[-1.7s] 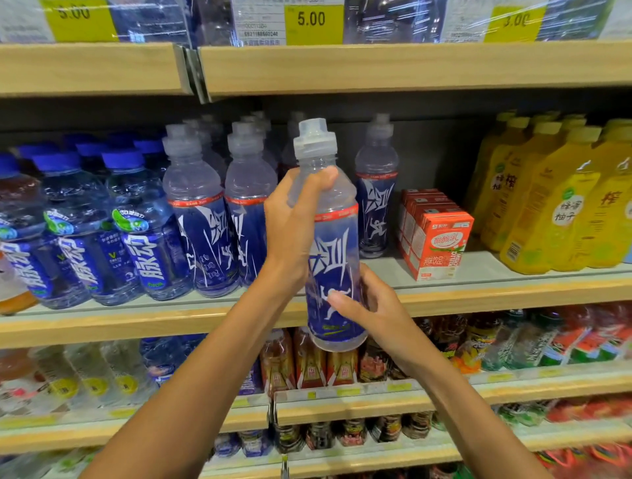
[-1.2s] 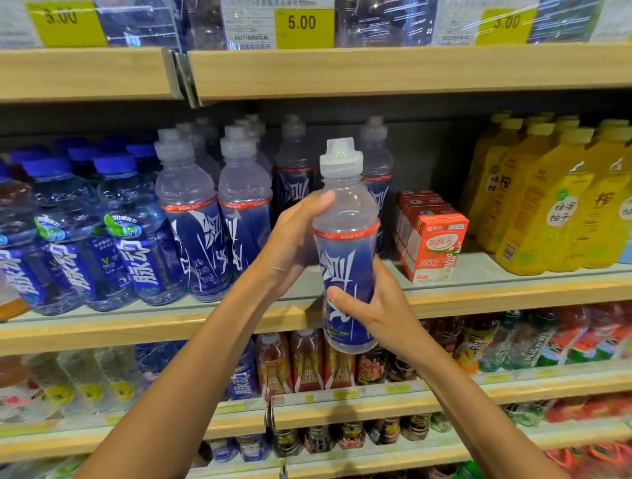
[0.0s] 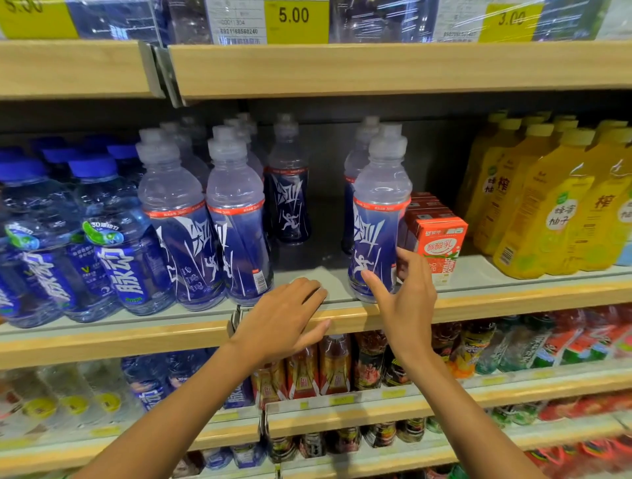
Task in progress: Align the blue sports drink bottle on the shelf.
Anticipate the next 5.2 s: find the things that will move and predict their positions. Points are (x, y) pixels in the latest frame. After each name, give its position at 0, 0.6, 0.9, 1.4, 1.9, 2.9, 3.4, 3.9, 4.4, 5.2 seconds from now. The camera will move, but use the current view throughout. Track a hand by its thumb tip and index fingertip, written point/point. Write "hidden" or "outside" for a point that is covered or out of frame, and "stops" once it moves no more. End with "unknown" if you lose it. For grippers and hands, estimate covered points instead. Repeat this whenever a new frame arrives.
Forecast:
blue sports drink bottle with white cap: (379, 219) (368, 202) (366, 197) stops
blue sports drink bottle with white cap: (288, 183) (288, 183) (288, 183) (288, 183) (289, 180) (333, 214) (311, 288) (304, 308) (317, 294) (306, 284)
left hand: (329, 319)/(322, 296) (329, 318)/(321, 293) (328, 318)/(321, 292) (315, 320)/(305, 294) (315, 320)/(306, 293) (279, 251)/(292, 249) (331, 218)/(319, 216) (302, 234)/(332, 225) (314, 211)/(310, 215) (315, 215)/(312, 203)
right hand: (364, 271)/(392, 249) (365, 246)/(379, 235) (364, 240)/(378, 234) (302, 230)/(317, 220) (278, 226)/(289, 211) (314, 264)/(333, 232) (286, 357)/(315, 307) (312, 354)/(272, 340) (303, 367)/(301, 331) (309, 350)/(303, 308)

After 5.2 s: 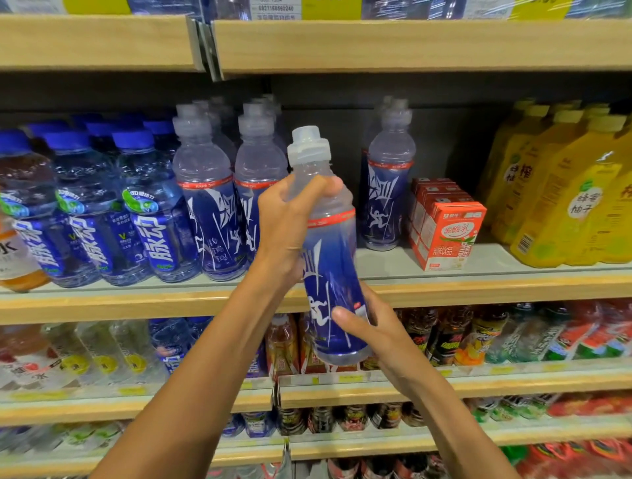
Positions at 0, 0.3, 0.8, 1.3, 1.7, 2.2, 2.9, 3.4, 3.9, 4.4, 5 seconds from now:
blue sports drink bottle with white cap: (328, 252) (331, 259) (350, 243) (337, 252) (348, 262) (398, 215) (407, 207) (403, 198) stops
left hand: (339, 188)/(336, 178) (340, 195)/(351, 181) (347, 178)/(342, 177) (351, 192)/(346, 181) (367, 197)/(390, 197) (343, 229)/(347, 225) (341, 293)/(333, 276) (341, 293)/(334, 275) (342, 293)/(334, 274) (266, 290)/(265, 278) (239, 304)/(247, 280)
right hand: (328, 314)/(322, 279) (312, 342)/(320, 303) (312, 303)/(349, 263) (327, 309)/(333, 275) (317, 320)/(333, 282) (364, 258)/(385, 225) (378, 257)/(419, 226) (390, 247)/(414, 224) (391, 248)/(414, 223) (323, 260)/(334, 236) (249, 233)/(276, 217)

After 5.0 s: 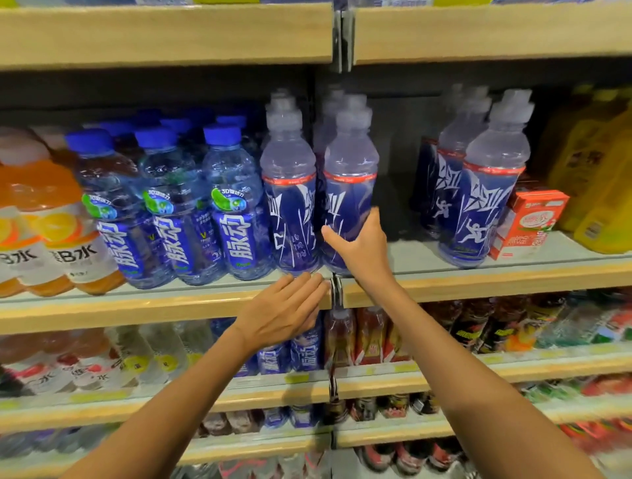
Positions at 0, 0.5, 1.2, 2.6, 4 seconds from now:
blue sports drink bottle with white cap: (348, 191) (372, 226) (371, 264) (380, 266) (511, 335)
left hand: (320, 300)/(324, 275) (340, 187)/(339, 181) (367, 183)/(384, 179) (381, 173)/(399, 178) (554, 299)/(535, 262)
right hand: (323, 228)/(350, 211) (347, 273)/(360, 244) (370, 320)/(326, 302) (373, 338)/(329, 313) (452, 370)/(463, 342)

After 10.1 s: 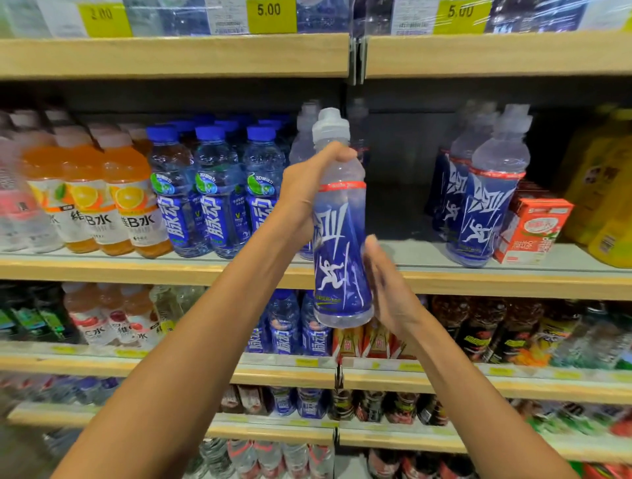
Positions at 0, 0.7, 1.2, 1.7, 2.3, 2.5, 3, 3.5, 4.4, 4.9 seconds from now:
blue sports drink bottle with white cap: (339, 222) (356, 215) (359, 206) (359, 210) (380, 199) (378, 191) (379, 209) (394, 217) (432, 195) (425, 184)
left hand: (354, 160)/(349, 167) (332, 147)/(346, 170) (386, 151)/(358, 146) (378, 148)/(385, 149) (375, 136)/(372, 138) (407, 130)/(377, 127) (397, 144)/(392, 153) (407, 159)/(410, 161) (377, 277)/(367, 263) (376, 277)/(366, 264)
right hand: (354, 241)/(330, 237) (343, 256)/(338, 251) (334, 256)/(362, 230) (353, 283)/(341, 252) (345, 259)/(376, 230) (342, 257)/(380, 222) (370, 269)/(368, 236) (364, 261)/(385, 231) (402, 238)/(439, 215) (410, 224)/(432, 212)

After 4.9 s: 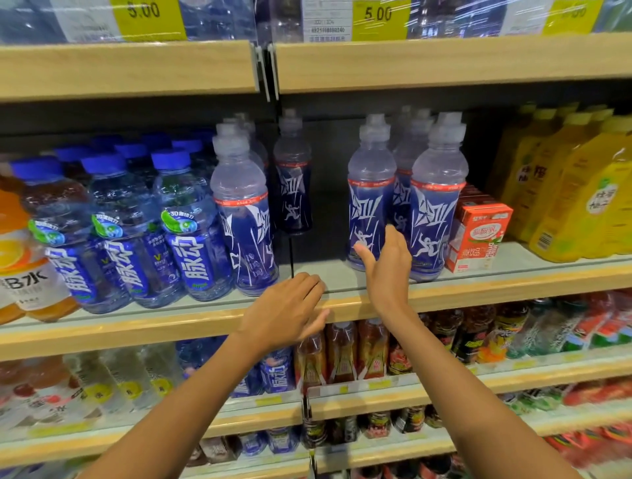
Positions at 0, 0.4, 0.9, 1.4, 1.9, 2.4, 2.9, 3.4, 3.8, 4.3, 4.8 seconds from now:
blue sports drink bottle with white cap: (293, 176) (293, 176) (293, 176) (292, 176) (301, 193) (302, 201) (310, 230) (263, 275) (250, 307) (274, 283) (271, 297)
left hand: (329, 307)/(318, 291) (328, 307)/(317, 291) (315, 309)/(307, 289) (317, 310)/(309, 287) (316, 309)/(308, 292) (313, 311)/(305, 295) (290, 202)/(282, 186) (290, 180)/(277, 179) (252, 170)/(295, 179) (242, 183)/(266, 205) (303, 192)/(287, 188)
right hand: (360, 242)/(380, 226) (360, 236)/(373, 229) (294, 231)/(309, 220) (284, 224)/(301, 218) (289, 248)/(315, 229) (287, 255)/(309, 232) (286, 292)/(309, 243) (268, 325)/(288, 275) (314, 298)/(236, 328) (288, 340)/(287, 302) (269, 338)/(302, 294)

